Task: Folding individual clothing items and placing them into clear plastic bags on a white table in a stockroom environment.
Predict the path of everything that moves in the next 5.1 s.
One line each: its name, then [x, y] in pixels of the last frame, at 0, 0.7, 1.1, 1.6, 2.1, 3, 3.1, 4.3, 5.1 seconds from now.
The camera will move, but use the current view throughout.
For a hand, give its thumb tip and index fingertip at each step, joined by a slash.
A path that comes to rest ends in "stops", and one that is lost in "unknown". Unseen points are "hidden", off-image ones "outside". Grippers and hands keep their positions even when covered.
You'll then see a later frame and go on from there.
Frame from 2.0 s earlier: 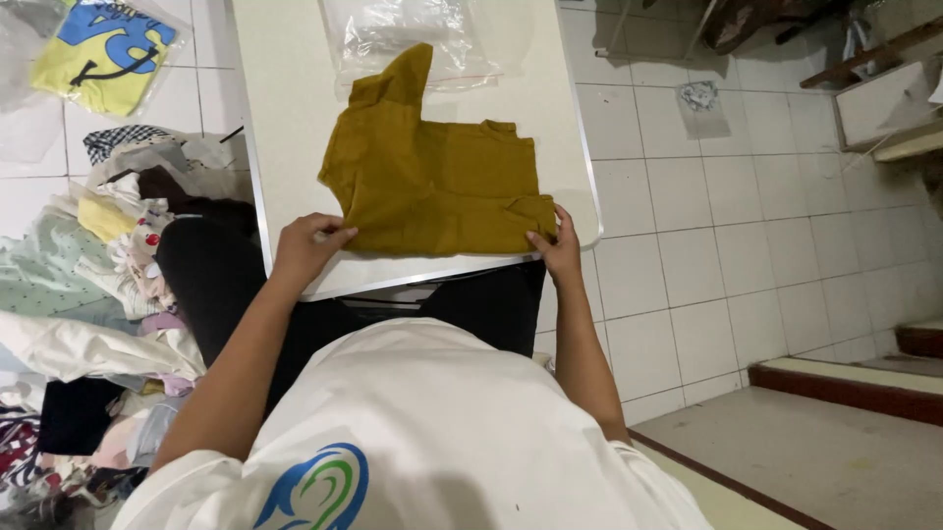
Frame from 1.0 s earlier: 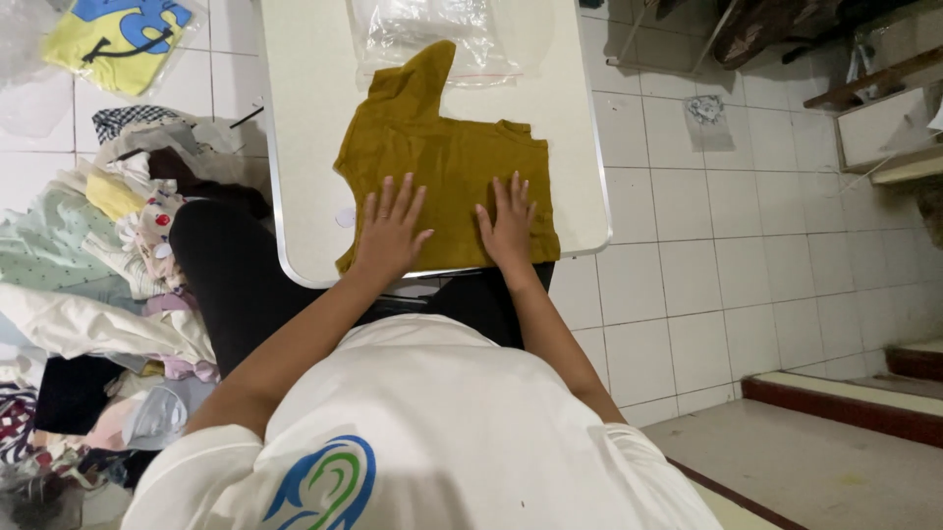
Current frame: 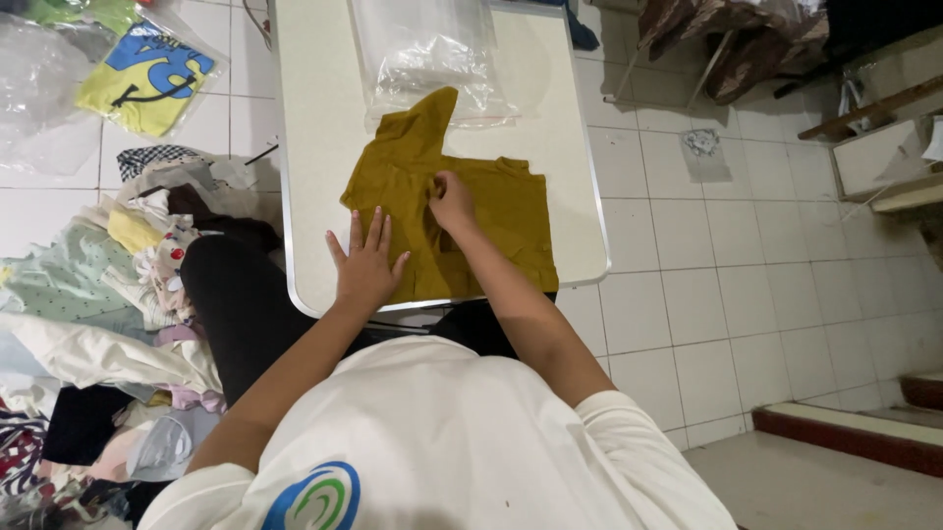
left hand: [407, 253]/[388, 219] [389, 241]/[374, 232] [395, 255]/[377, 238] [436, 276]/[430, 238] [423, 272]/[415, 233] [403, 137]/[390, 132] [409, 152]/[381, 129] [384, 229]/[377, 225] [380, 208]/[365, 212]
right hand: [433, 197]/[438, 175] [459, 256]/[446, 248] [462, 249]/[449, 242] [449, 252]/[465, 218] [510, 218]/[538, 203] [508, 184]/[506, 173] [508, 184]/[506, 174] [538, 231]/[532, 215] [420, 194]/[432, 184]

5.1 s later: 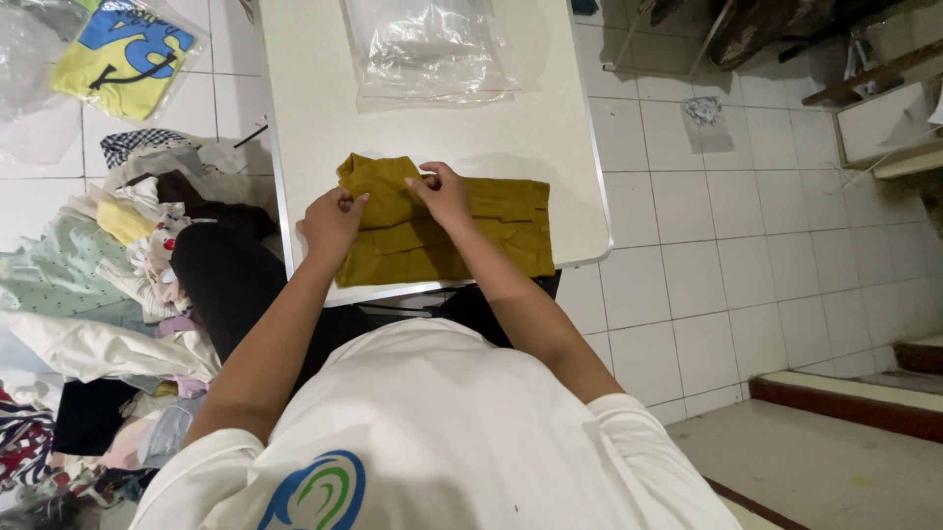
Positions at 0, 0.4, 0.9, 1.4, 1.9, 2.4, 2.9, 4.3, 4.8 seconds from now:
mustard yellow shirt: [442, 225] [441, 228] [445, 226] [442, 226] [442, 225] [407, 222] stops
left hand: [368, 196]/[353, 200] [371, 215]/[360, 216] [436, 256]/[437, 212] [439, 260]/[434, 211] [394, 202]/[375, 170] [367, 183]/[391, 188] [400, 206]/[376, 182] [415, 227]/[396, 190] [363, 219]/[396, 248]
right hand: [410, 180]/[421, 169] [436, 237]/[443, 221] [463, 224]/[486, 198] [510, 203]/[535, 213] [526, 205]/[531, 224] [420, 190]/[432, 186] [436, 209]/[435, 199] [433, 209]/[473, 180] [415, 237]/[422, 211]

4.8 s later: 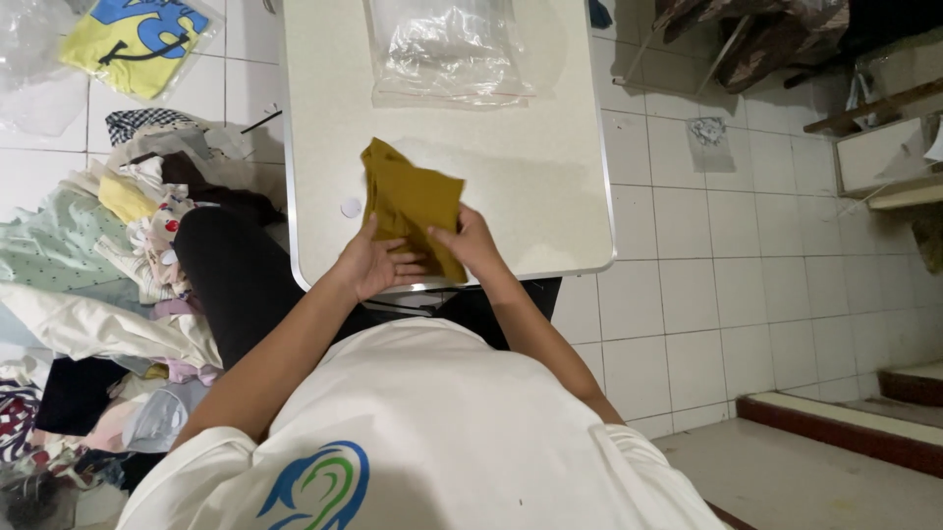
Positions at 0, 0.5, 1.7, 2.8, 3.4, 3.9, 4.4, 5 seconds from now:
left hand: [373, 209]/[403, 241] [376, 119]/[426, 160] [348, 193]/[327, 207] [387, 194]/[368, 173] [410, 155]/[412, 151] [402, 150]/[404, 142] [406, 154]/[406, 149] [396, 143]/[404, 127]
right hand: [424, 231]/[432, 205] [439, 270]/[417, 261] [398, 285]/[404, 257] [393, 266]/[395, 221] stops

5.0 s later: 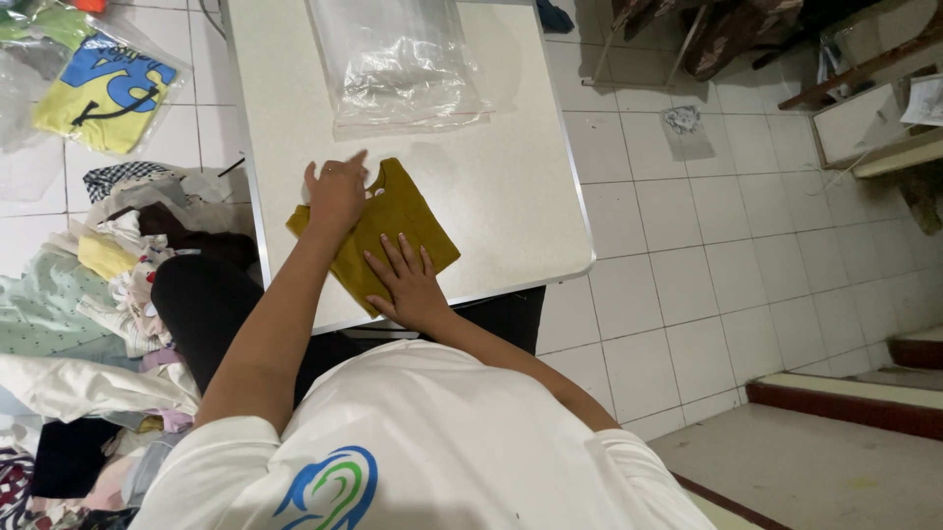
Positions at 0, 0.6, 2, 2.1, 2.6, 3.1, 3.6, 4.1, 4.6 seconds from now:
single clear plastic bag: hidden hidden hidden hidden hidden hidden hidden [442, 152] [568, 131]
pack of clear plastic bags: [398, 59] [398, 59] outside [370, 4] [376, 11] [375, 20] [370, 20] [372, 35] [384, 48]
left hand: [359, 176]/[365, 160] [390, 250]/[386, 215] [395, 118]/[382, 91] [389, 123]/[388, 94] [385, 118]/[386, 87] [380, 104]/[372, 78] [404, 121]/[404, 107] [414, 175]/[398, 153] [442, 187]/[443, 155]
right hand: [365, 297]/[363, 254] [394, 259]/[406, 219] [390, 75]/[394, 73] [395, 79]/[402, 81] [423, 111]/[412, 96] [428, 92]/[427, 89] [399, 111]/[401, 112] [460, 173]/[452, 171] [620, 206]/[602, 173]

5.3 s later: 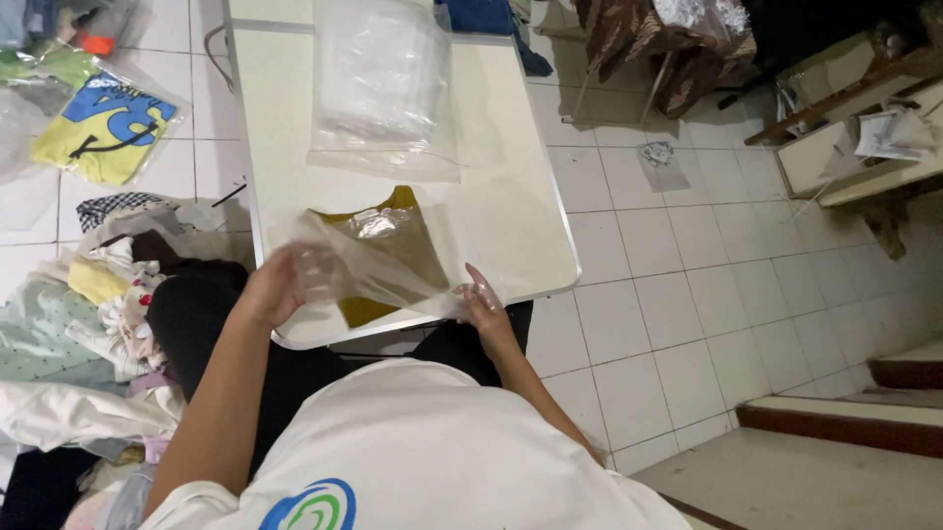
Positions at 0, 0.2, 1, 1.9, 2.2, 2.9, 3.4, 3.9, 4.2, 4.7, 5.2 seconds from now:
mustard yellow shirt: [380, 258] [380, 258] [380, 258] [380, 258] [380, 258] [380, 258] [380, 258] [376, 263] [387, 261] [392, 258] [433, 263]
single clear plastic bag: [386, 265] [380, 281] [422, 213] [423, 227] [421, 227] [395, 172] [368, 180] [360, 188] [369, 200] [372, 213] [363, 215]
left hand: [294, 241]/[323, 240] [295, 272]/[299, 262] [345, 140]/[298, 86] [384, 278]/[384, 269] [385, 283]/[386, 276] [310, 158]/[284, 133] [302, 245]/[268, 241] [303, 238]/[314, 238] [332, 251]/[346, 255] [366, 252]/[363, 260] [348, 275]/[292, 245]
right hand: [472, 290]/[474, 265] [468, 312]/[472, 275] [448, 273]/[443, 268] [426, 262]/[428, 265] [494, 265]/[529, 234] [494, 175]/[478, 152] [439, 225]/[450, 219] [412, 274]/[426, 256] [416, 255]/[426, 239] [388, 286]/[401, 272] [440, 279]/[447, 269]

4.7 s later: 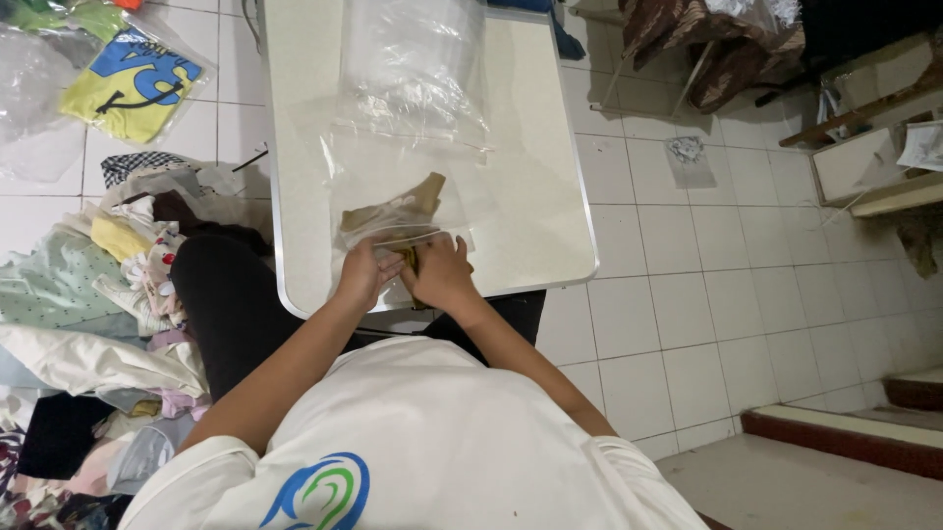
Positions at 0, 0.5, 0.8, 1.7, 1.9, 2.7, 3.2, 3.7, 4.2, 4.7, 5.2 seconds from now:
mustard yellow shirt: [408, 236] [450, 244] [516, 265] [422, 294] [425, 288] [460, 256] [449, 232] [442, 223] [413, 232] [411, 227] [418, 219]
single clear plastic bag: [390, 188] [382, 190] [387, 188] [384, 201] [377, 200] [398, 211] [430, 239] [441, 232] [425, 248] stops
left hand: [382, 228]/[378, 235] [363, 249]/[309, 214] [370, 252]/[378, 245] [407, 241]/[407, 238] [395, 239]/[398, 233] [453, 247]/[454, 244] [486, 315]/[491, 309] [445, 325]/[436, 311] [420, 333]/[422, 323] [436, 343]/[433, 329] [436, 334]/[433, 343]
right hand: [401, 264]/[415, 251] [454, 261]/[462, 251] [524, 283]/[533, 281] [453, 309]/[449, 300] [454, 299]/[451, 292] [452, 270]/[453, 262] [444, 245]/[458, 244] [445, 227]/[455, 230] [427, 234]/[442, 228] [449, 236]/[458, 215] [383, 282]/[384, 242]

